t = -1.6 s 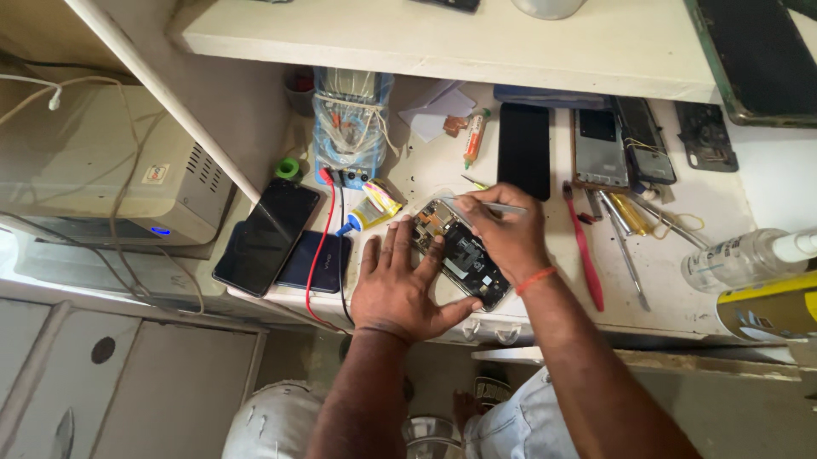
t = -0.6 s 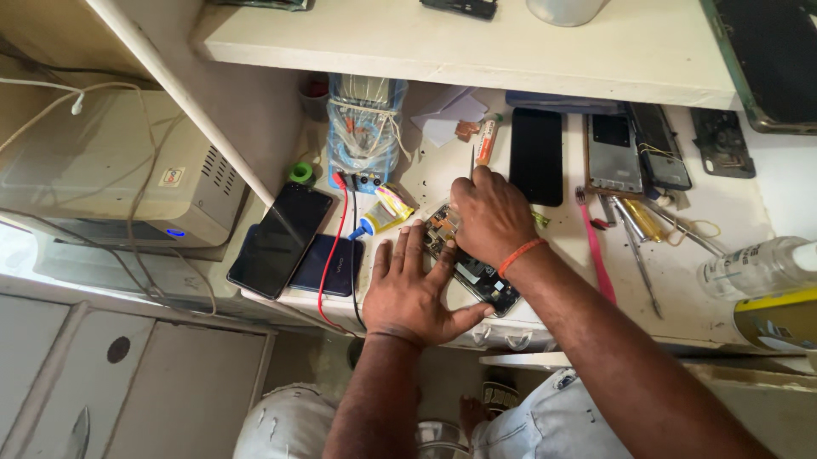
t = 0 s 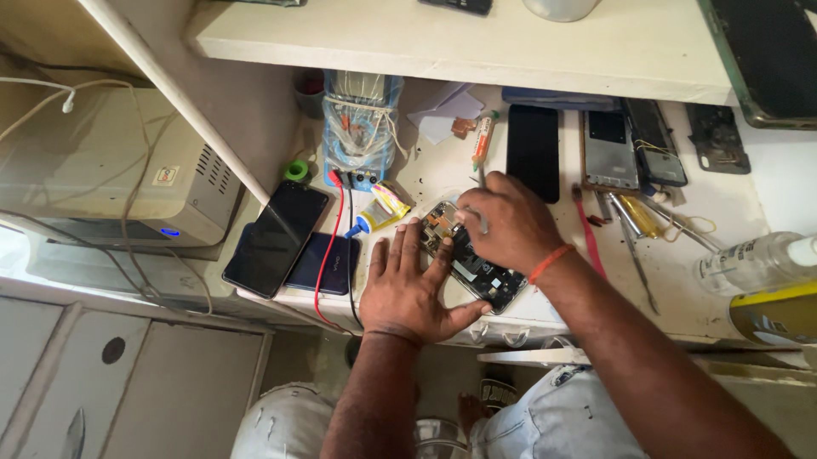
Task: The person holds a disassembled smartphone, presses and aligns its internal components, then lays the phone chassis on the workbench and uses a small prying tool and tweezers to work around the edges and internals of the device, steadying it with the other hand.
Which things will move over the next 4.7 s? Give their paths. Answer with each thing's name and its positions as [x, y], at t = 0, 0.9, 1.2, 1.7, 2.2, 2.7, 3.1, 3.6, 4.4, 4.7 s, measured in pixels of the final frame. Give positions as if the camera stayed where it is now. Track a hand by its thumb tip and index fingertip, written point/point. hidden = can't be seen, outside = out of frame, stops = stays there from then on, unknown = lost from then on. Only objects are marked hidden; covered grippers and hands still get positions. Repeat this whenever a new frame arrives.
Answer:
metal tweezers: [483, 199] [536, 165] [590, 273] [579, 285] [560, 289] [556, 293] [565, 294] [558, 276] [531, 257] [541, 257]
left hand: [486, 309]/[448, 239] [486, 309]/[450, 238] [485, 310]/[448, 239] [484, 307]/[445, 237] [492, 276]/[459, 222] [496, 281]/[473, 233] stops
right hand: [464, 216]/[467, 211] [512, 188]/[516, 187] [571, 259]/[568, 230] [571, 290]/[575, 264] [539, 282]/[540, 262] [535, 280]/[538, 274] [548, 285]/[549, 282] [523, 266]/[538, 257] [515, 247]/[519, 243] [522, 253]/[524, 247]

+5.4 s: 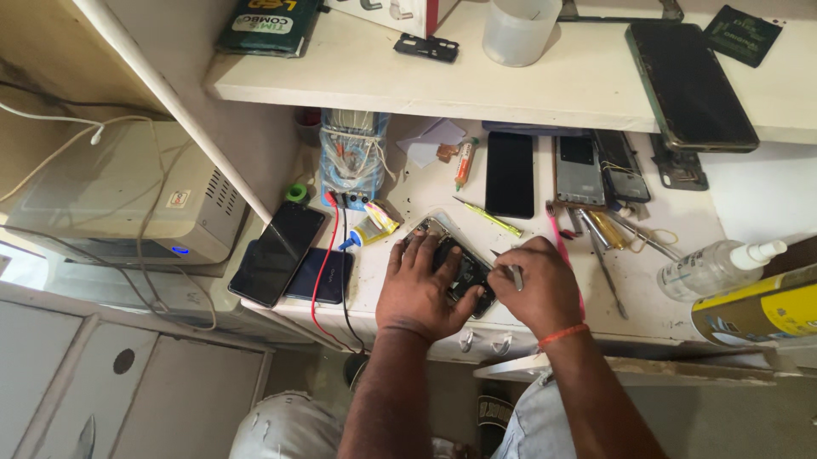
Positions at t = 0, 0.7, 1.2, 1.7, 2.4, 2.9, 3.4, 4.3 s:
metal tweezers: [516, 268] [517, 276] [557, 295] [548, 313] [537, 315] [540, 315] [537, 306] [523, 291]
right hand: [494, 275]/[499, 264] [498, 278]/[500, 265] [532, 281]/[538, 268] [529, 305]/[533, 300] [519, 299]/[525, 295] [519, 300]/[522, 295] [514, 296]/[519, 289] [499, 282]/[505, 276]

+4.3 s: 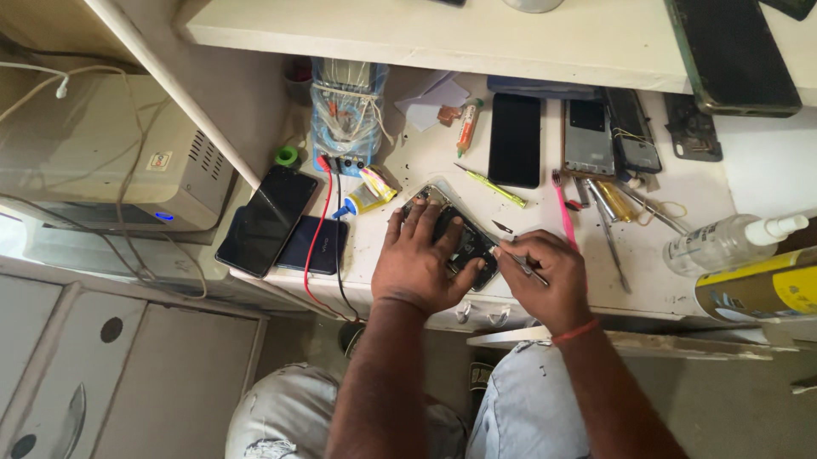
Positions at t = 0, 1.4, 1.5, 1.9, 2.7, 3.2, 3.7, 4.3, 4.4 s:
metal tweezers: [523, 264] [543, 286] [539, 284] [560, 260] [546, 248] [519, 249] [536, 238] [508, 234] [504, 231]
right hand: [498, 254]/[505, 248] [521, 273]/[528, 268] [520, 274]/[526, 268] [530, 245]/[529, 235] [525, 235]/[527, 232] [503, 246]/[507, 245] [516, 226]/[525, 228] [493, 233]/[489, 228] [490, 231]/[489, 226]

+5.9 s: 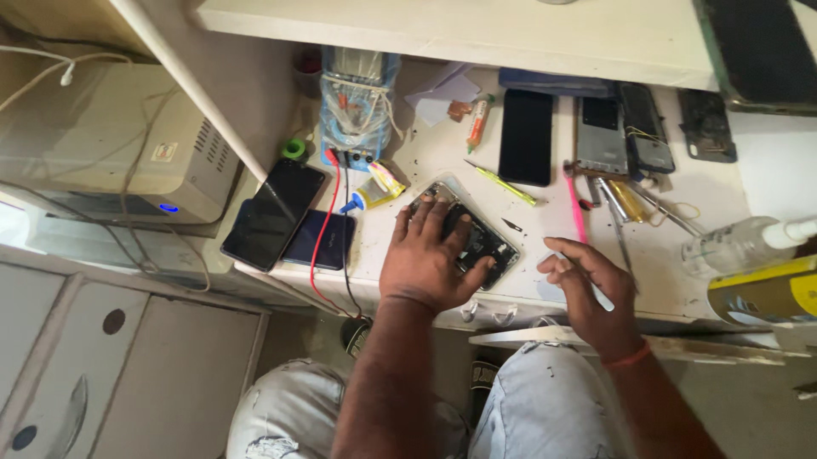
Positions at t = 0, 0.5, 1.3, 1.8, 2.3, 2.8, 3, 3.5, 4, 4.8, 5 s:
metal tweezers: [586, 282] [583, 275] [566, 258] [556, 227] [550, 221] [553, 215] [549, 215] [536, 213] [541, 212] [525, 217] [545, 208]
right hand: [561, 262]/[547, 244] [558, 248]/[554, 256] [539, 255]/[539, 251] [532, 238]/[532, 239] [526, 232]/[528, 237] [526, 226]/[525, 234] [523, 225]/[524, 230] [517, 225]/[527, 231] [521, 226]/[523, 225] [512, 232]/[520, 240] [521, 225]/[517, 226]

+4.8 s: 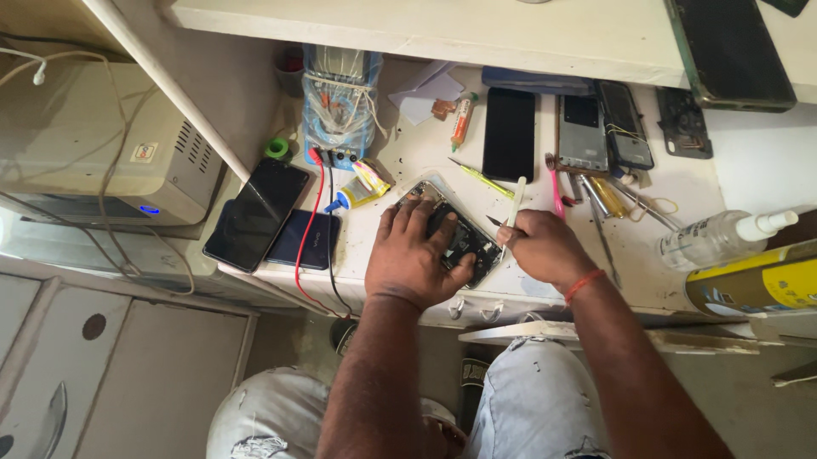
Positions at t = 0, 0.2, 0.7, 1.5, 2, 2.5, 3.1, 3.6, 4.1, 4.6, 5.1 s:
metal tweezers: [513, 214] [533, 205] [515, 206] [531, 215] [533, 217] [529, 227] [533, 228] [528, 232] [537, 228] [531, 235] [522, 236]
right hand: [501, 229]/[509, 238] [509, 223]/[506, 224] [501, 227]/[501, 228] [513, 234]/[510, 239] [512, 234]/[509, 236] [510, 242]/[506, 243] [512, 241]/[508, 242] [509, 245]/[503, 249] stops

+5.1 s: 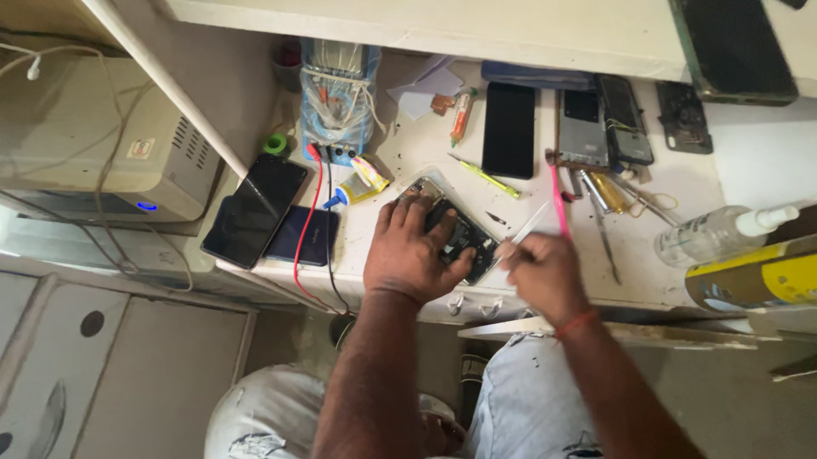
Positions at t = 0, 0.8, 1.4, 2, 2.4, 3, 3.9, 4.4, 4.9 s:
metal tweezers: [523, 232] [513, 235] [517, 236] [537, 218] [533, 224] [520, 265] [511, 271] [487, 259] [542, 238]
right hand: [513, 244]/[507, 247] [497, 247]/[494, 252] [498, 248]/[493, 251] [510, 235]/[505, 242] [516, 235]/[514, 246] [507, 261]/[495, 253] [505, 266]/[494, 263] [505, 262]/[494, 256] [534, 243]/[539, 234]

